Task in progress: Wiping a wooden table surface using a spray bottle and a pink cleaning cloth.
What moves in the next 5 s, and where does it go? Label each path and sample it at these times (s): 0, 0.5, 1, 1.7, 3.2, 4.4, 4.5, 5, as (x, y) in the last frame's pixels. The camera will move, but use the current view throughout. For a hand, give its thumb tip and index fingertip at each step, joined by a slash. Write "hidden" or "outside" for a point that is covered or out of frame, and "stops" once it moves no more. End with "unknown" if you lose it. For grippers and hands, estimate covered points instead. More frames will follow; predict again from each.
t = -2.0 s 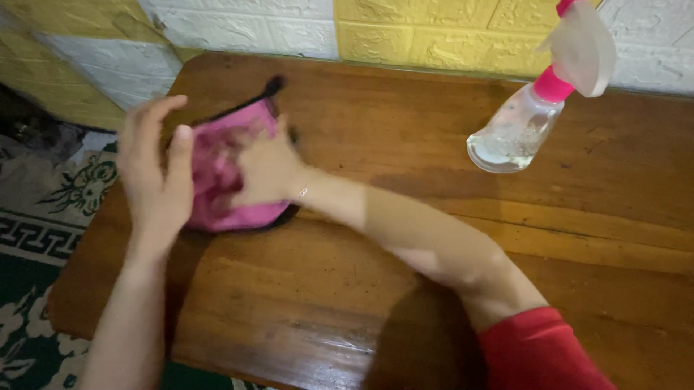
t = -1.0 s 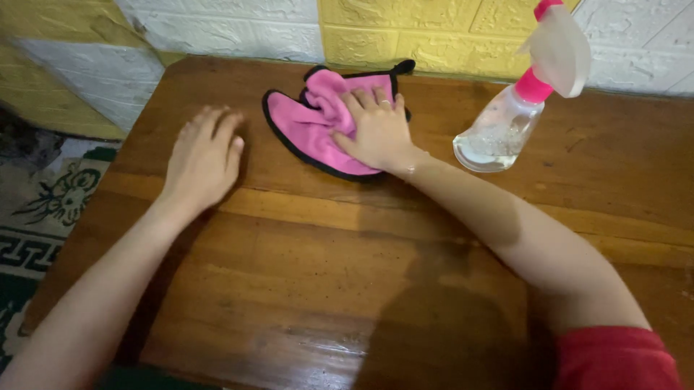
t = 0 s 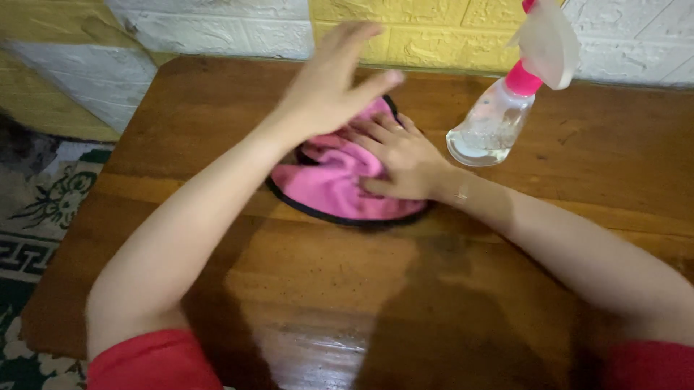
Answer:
pink cleaning cloth with black trim: (349, 168) (373, 318) (393, 226) (466, 304) (482, 204) (500, 312) (502, 242) (455, 123)
clear spray bottle with pink collar: (510, 100) (511, 98) (494, 61) (280, 70) (292, 80) stops
left hand: (397, 81)/(377, 27) (530, 144)/(508, 29) (512, 100)/(500, 35) (313, 90)/(282, 32) (318, 99)/(291, 49) (376, 256)/(369, 196) (377, 257)/(369, 198) (368, 248)/(379, 221)
right hand: (364, 193)/(343, 139) (401, 363)/(344, 321) (406, 245)/(373, 197) (487, 328)/(442, 273) (488, 233)/(466, 186) (518, 362)/(488, 321) (511, 283)/(489, 239) (456, 151)/(437, 122)

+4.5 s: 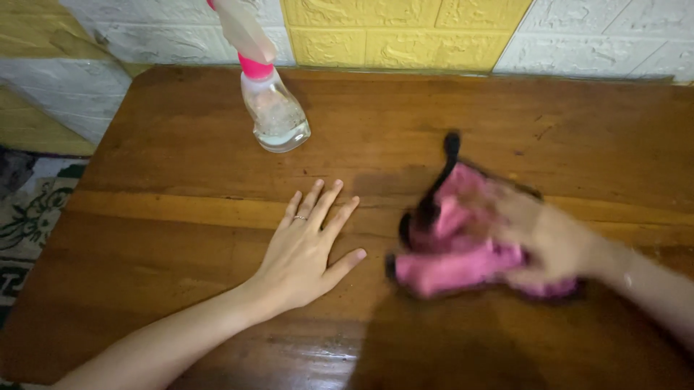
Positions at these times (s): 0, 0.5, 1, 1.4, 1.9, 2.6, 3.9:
pink cleaning cloth with black trim: (483, 233) (432, 119) (476, 328) (522, 160) (483, 176) (602, 305) (649, 373)
left hand: (361, 254)/(351, 196) (351, 246)/(362, 218) (356, 247)/(365, 224) (355, 248)/(364, 230) stops
right hand: (494, 272)/(470, 230) (434, 147)/(414, 119) outside/(478, 363) (515, 183)/(502, 127) (474, 213)/(452, 151) (578, 340)/(557, 281) (624, 364)/(619, 315)

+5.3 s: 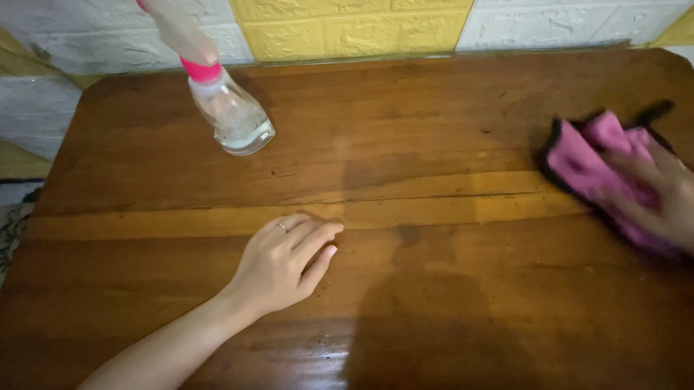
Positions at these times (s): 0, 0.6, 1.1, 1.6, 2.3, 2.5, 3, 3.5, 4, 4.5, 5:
pink cleaning cloth with black trim: (618, 179) (620, 134) (622, 104) (420, 95) (462, 184) (458, 138) (348, 113) (415, 250) (509, 114) (436, 160) (452, 342)
left hand: (332, 244)/(337, 230) (332, 248)/(337, 230) (331, 250)/(336, 232) (330, 248)/(335, 233) (328, 250)/(339, 227) (330, 251)/(338, 227) (327, 251)/(339, 227) (344, 267)/(340, 225) (341, 257)/(338, 205) stops

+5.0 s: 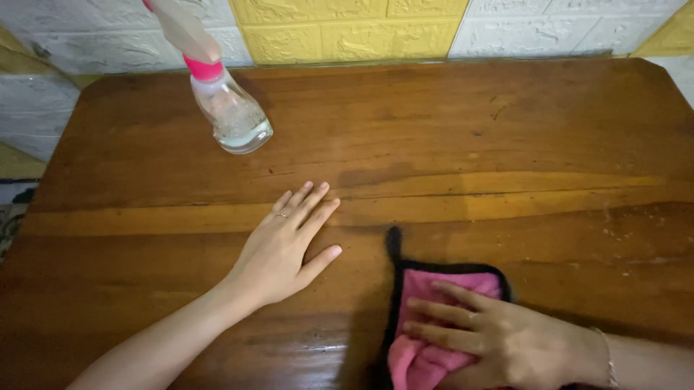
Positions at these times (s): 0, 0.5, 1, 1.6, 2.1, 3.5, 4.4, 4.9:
pink cleaning cloth with black trim: (447, 330) (381, 171) (344, 104) (354, 326) (358, 148) (486, 274) (411, 259) (505, 233)
clear spray bottle with pink collar: (216, 88) (216, 88) (216, 88) (216, 89) (207, 77) (393, 83) (369, 81) (474, 65)
left hand: (338, 250)/(331, 199) (318, 230)/(322, 184) (278, 189)/(226, 134) (257, 122)/(190, 71) (242, 109)/(186, 59) (404, 128)/(377, 64) (438, 309)/(435, 230) (522, 280)/(534, 227)
right hand: outside/(450, 379) (380, 207)/(348, 187) (326, 120)/(333, 83) outside/(346, 370) (364, 173)/(335, 148) (490, 324)/(456, 292) (369, 153)/(395, 83) (446, 117)/(470, 62)

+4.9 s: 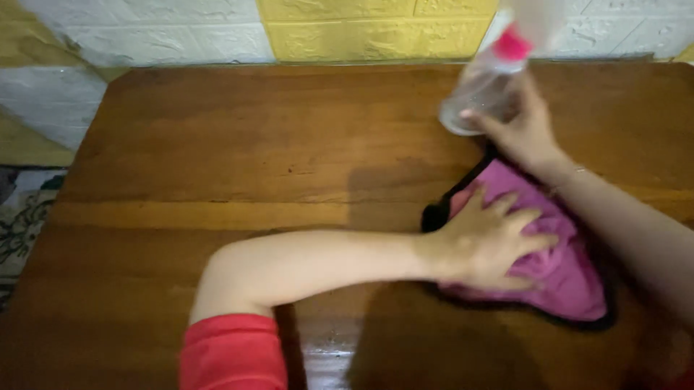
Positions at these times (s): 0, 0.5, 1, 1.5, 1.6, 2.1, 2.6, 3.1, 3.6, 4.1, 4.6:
pink cleaning cloth with black trim: (520, 244) (442, 93) (389, 240) (309, 293) (279, 244) (324, 101) (430, 234) (310, 299) (220, 111) (382, 141) (245, 99)
clear spray bottle with pink collar: (499, 67) (614, 90) (600, 115) (580, 121) (579, 122) (563, 130) (567, 127) stops
left hand: (536, 294)/(553, 240) (472, 103)/(457, 86) (405, 287)/(416, 245) (324, 336)/(333, 278) (299, 275)/(298, 224) (360, 109)/(337, 84) (443, 288)/(454, 236) (333, 355)/(338, 297) (250, 111)/(228, 82) (396, 174)/(394, 142) (262, 109)/(251, 79)
right hand: (466, 120)/(495, 64) (547, 142)/(592, 101) (543, 164)/(567, 128) (531, 171)/(557, 129) (531, 172)/(557, 129) (528, 178)/(551, 135) (534, 180)/(551, 136) (532, 173)/(544, 136) stops

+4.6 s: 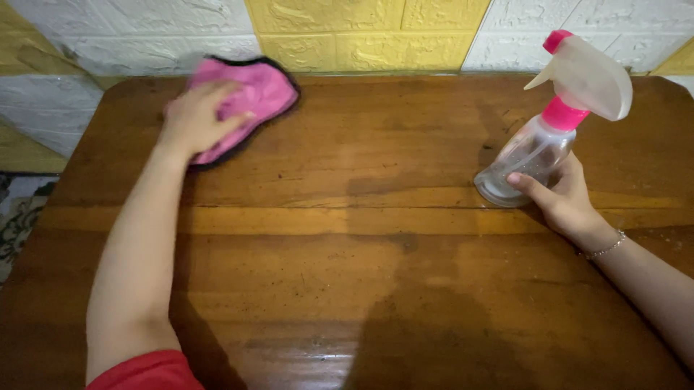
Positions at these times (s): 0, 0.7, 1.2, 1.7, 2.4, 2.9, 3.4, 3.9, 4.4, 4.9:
pink cleaning cloth with black trim: (233, 108) (294, 138) (365, 324) (148, 316) (137, 313) (305, 298) (118, 196) (252, 276) (393, 174) (163, 106)
clear spray bottle with pink collar: (548, 133) (541, 133) (541, 139) stops
left hand: (251, 118)/(240, 88) (325, 154)/(319, 126) outside/(394, 378) (172, 360)/(163, 303) (174, 326)/(148, 281) (314, 349)/(326, 288) (151, 194)/(124, 163) (287, 301)/(271, 244) (404, 209)/(410, 166) (194, 103)/(168, 82)
right hand: (512, 178)/(523, 143) (510, 177)/(525, 134) (506, 184)/(523, 141) (505, 181)/(516, 142) (501, 180)/(513, 141) (500, 181)/(508, 146) (498, 181)/(505, 145) (502, 179)/(512, 143) stops

